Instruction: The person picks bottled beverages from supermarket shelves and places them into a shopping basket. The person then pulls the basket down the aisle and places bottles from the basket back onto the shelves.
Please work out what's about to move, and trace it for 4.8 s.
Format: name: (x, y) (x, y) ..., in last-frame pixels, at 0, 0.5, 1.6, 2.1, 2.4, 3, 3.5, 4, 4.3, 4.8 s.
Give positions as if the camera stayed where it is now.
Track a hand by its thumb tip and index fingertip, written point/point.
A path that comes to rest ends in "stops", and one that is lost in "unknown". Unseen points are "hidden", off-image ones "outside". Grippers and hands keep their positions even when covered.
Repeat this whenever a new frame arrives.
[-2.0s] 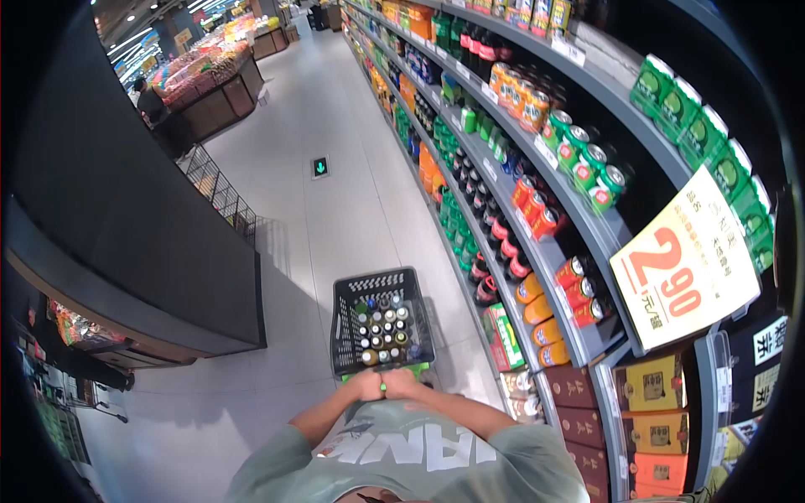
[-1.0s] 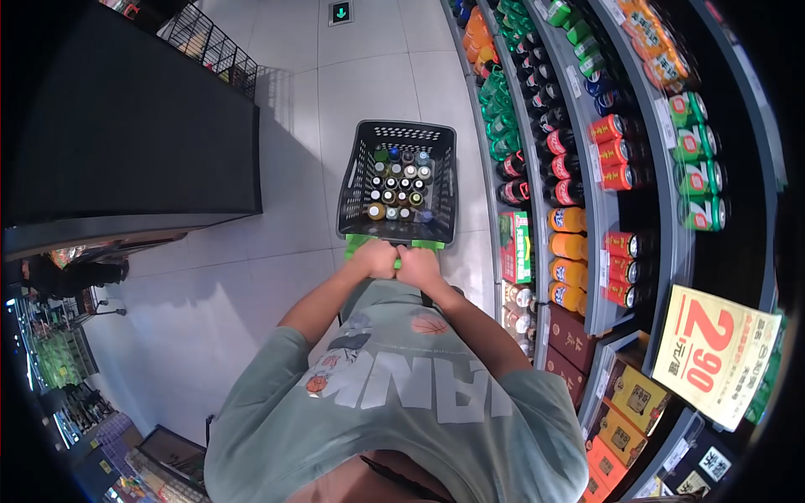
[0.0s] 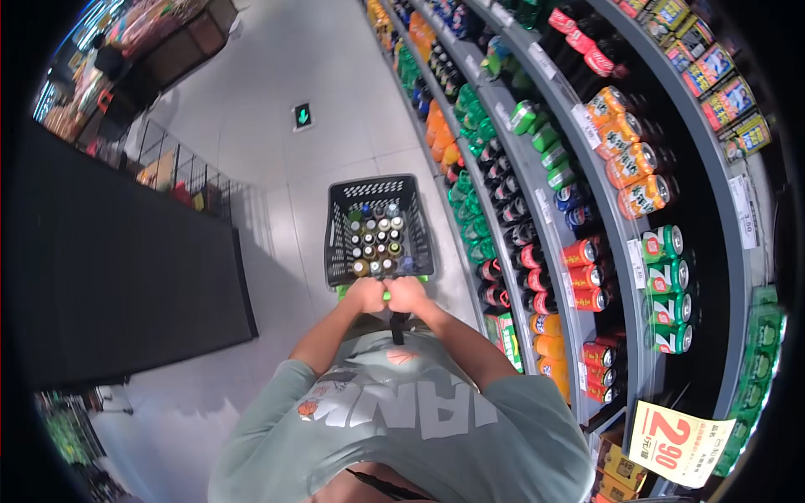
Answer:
black shopping basket with green handle: (377, 234) (375, 197) (356, 149) (354, 133) (357, 132) (361, 110) (355, 102) (355, 102) (355, 102) (364, 107)
clear bottle with blue and yellow label: (392, 210) (392, 210) (392, 210) (392, 210) (374, 137) (376, 54) (399, 21) (414, 19) (457, 33) (500, 51)
left hand: (383, 303)/(379, 296) (380, 245)/(373, 242) (355, 173)/(349, 178) (347, 158)/(349, 159) (343, 156)/(344, 153) (347, 117)/(348, 119) (378, 40)/(386, 16) (399, 48)/(415, 48) (399, 76)/(405, 67) (372, 114)/(362, 117)
right hand: (390, 299)/(389, 289) (384, 243)/(382, 234) (376, 177)/(374, 175) (368, 126)/(374, 124) (371, 139)/(378, 136) (374, 61)/(376, 54) (386, 5)/outside (406, 22)/(436, 17) (449, 52)/(476, 43) (496, 58)/(514, 62)

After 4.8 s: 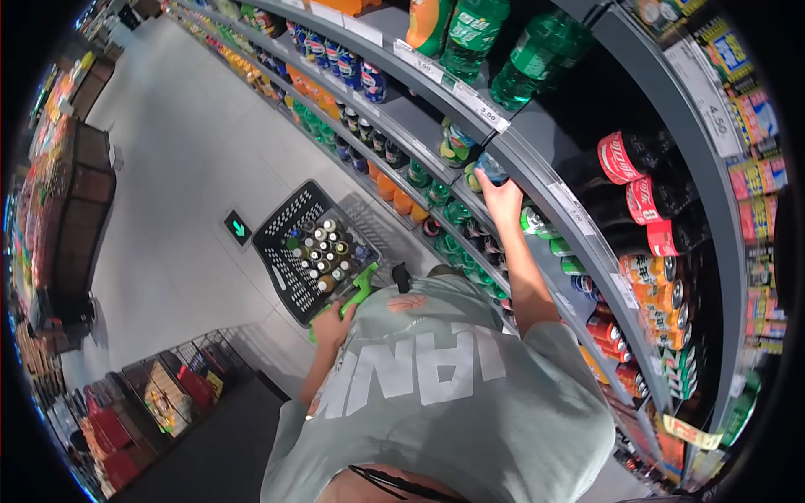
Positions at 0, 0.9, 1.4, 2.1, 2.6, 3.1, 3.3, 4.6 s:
black shopping basket with green handle: (317, 254) (284, 236) (262, 218) (243, 181) (232, 173) (253, 184) stops
Pepsi bottle with blue cap: (312, 252) (312, 252) (312, 252) (312, 252) (312, 252) (312, 252) (299, 235) (206, 80)
dark cola bottle with black cap: (340, 247) (340, 247) (340, 247) (340, 247) (340, 247) hidden hidden (335, 66)
left hand: (354, 307)/(341, 308) (313, 283)/(311, 273) (292, 257)/(290, 241) (259, 209)/(257, 201) (241, 194)/(242, 184) (221, 168)/(221, 168) (234, 172)/(232, 171) (172, 64)/(173, 64)
right hand: (478, 172)/(500, 159) (387, 243)/(383, 251) (292, 230)/(292, 248) (270, 170)/(275, 191) (235, 143)/(237, 151) (238, 162)/(241, 152) (248, 172)/(253, 169) (220, 34)/(230, 28)

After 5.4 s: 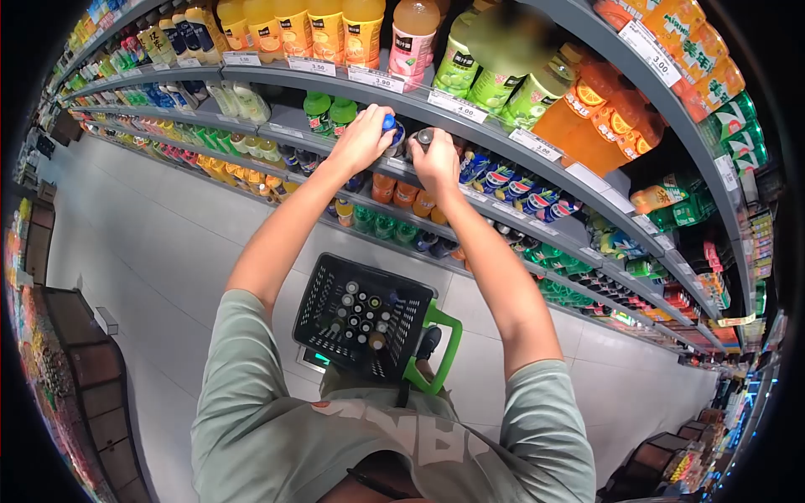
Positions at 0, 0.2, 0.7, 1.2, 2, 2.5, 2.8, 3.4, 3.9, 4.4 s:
left hand: (394, 132)/(390, 114) (396, 130)/(388, 114) (404, 114)/(395, 111) (409, 113)/(403, 105) (402, 114)/(397, 108) (406, 114)/(401, 107) (400, 112)/(396, 107) (398, 117)/(394, 111) (373, 190)/(360, 165) (351, 425)/(361, 427)
right hand: (414, 142)/(431, 131) (422, 133)/(434, 126) (430, 118)/(435, 115) (431, 115)/(436, 110) (428, 113)/(438, 110) (427, 116)/(436, 115) (427, 114)/(441, 111) (424, 114)/(442, 109) (424, 113)/(440, 105) (460, 321)/(460, 333)

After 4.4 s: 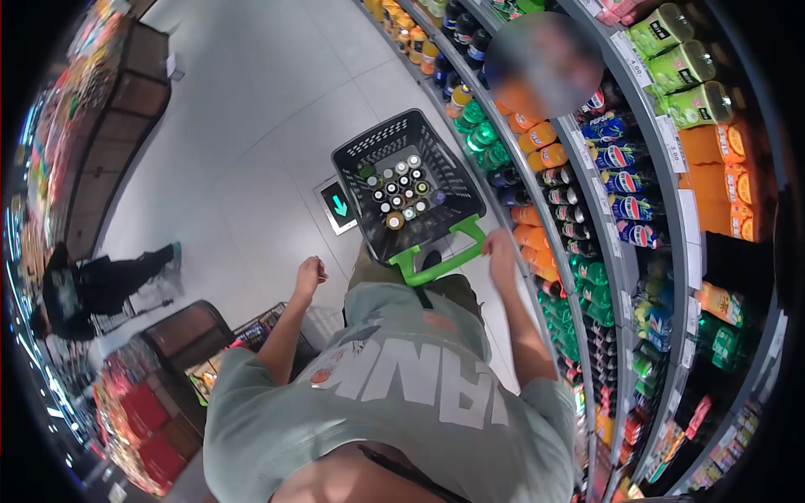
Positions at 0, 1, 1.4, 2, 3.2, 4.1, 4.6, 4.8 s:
black shopping basket with green handle: (407, 189) (406, 187) (388, 161) (357, 109) (334, 67) (332, 51) stops
green Mountain Dew bottle: (366, 172) (366, 172) (366, 172) (366, 172) (338, 125) outside outside outside
left hand: (316, 256)/(323, 266) (438, 270)/(433, 260) (408, 231)/(412, 224) (368, 157)/(370, 149) (319, 88)/(317, 91) outside outside outside
right hand: (498, 234)/(488, 246) (443, 263)/(441, 256) (422, 226)/(418, 218) (372, 156)/(373, 140) (338, 63)/(343, 69) outside outside (441, 3)/outside

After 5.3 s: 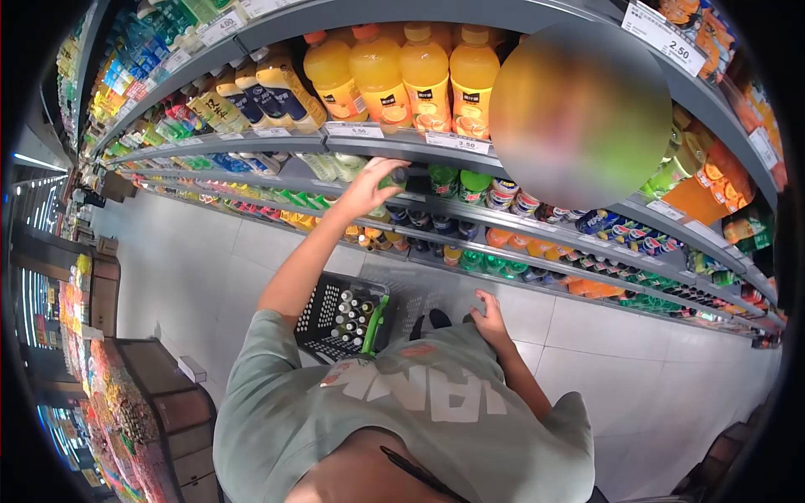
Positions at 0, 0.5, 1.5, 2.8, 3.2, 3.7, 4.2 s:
black shopping basket with green handle: (342, 319) (342, 319) (342, 319) (325, 315) (320, 302) (309, 293) (286, 294)
green Mountain Dew bottle: (392, 179) (406, 183) (415, 180) hidden hidden hidden hidden
pale green drink bottle with white cap: (420, 294) (420, 294) (420, 294) (420, 294) (420, 294) (330, 290) (300, 285)
left hand: (401, 190)/(406, 165) (396, 192)/(414, 177) (415, 170)/(410, 154) (339, 310)/(331, 305) (343, 294)/(333, 288) (333, 293)/(326, 289) (302, 291)/(298, 288)
right hand: (471, 308)/(477, 291) (476, 311)/(481, 298) (475, 312)/(477, 303) (355, 333)/(354, 334) (344, 327)/(338, 324) (325, 320)/(320, 318) (299, 313)/(296, 311)

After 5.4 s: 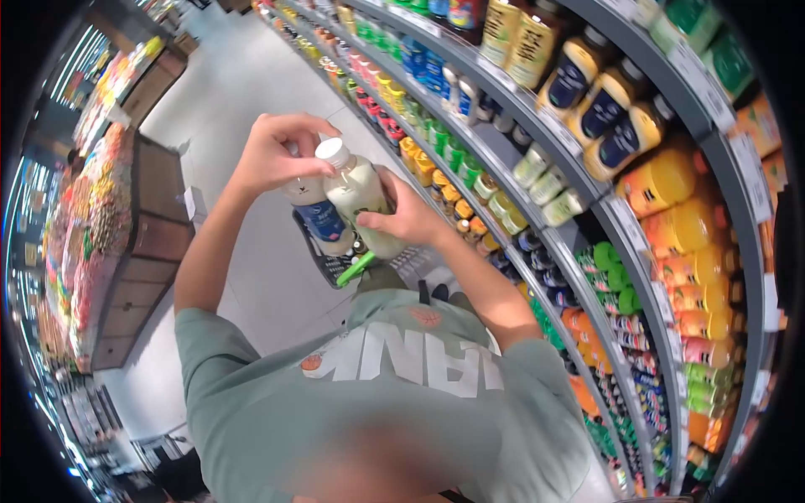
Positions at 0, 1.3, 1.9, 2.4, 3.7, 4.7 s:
black shopping basket with green handle: (346, 251) (346, 251) (346, 251) (346, 251) (336, 209) (303, 180)
white drink bottle with blue label: (320, 214) (482, 121) (485, 115) stops
pale green drink bottle with white cap: (360, 201) (472, 193) (505, 132) (512, 140) stops
left hand: (330, 167)/(331, 137) (482, 127)/(492, 102) (498, 114)/(499, 107) (496, 113)/(496, 99) (385, 222)/(370, 227) (335, 234)/(335, 234)
right hand: (358, 222)/(354, 171) (457, 198)/(483, 178) (493, 132)/(518, 128) (502, 133)/(524, 139) (449, 248)/(447, 257) (342, 213)/(341, 209)

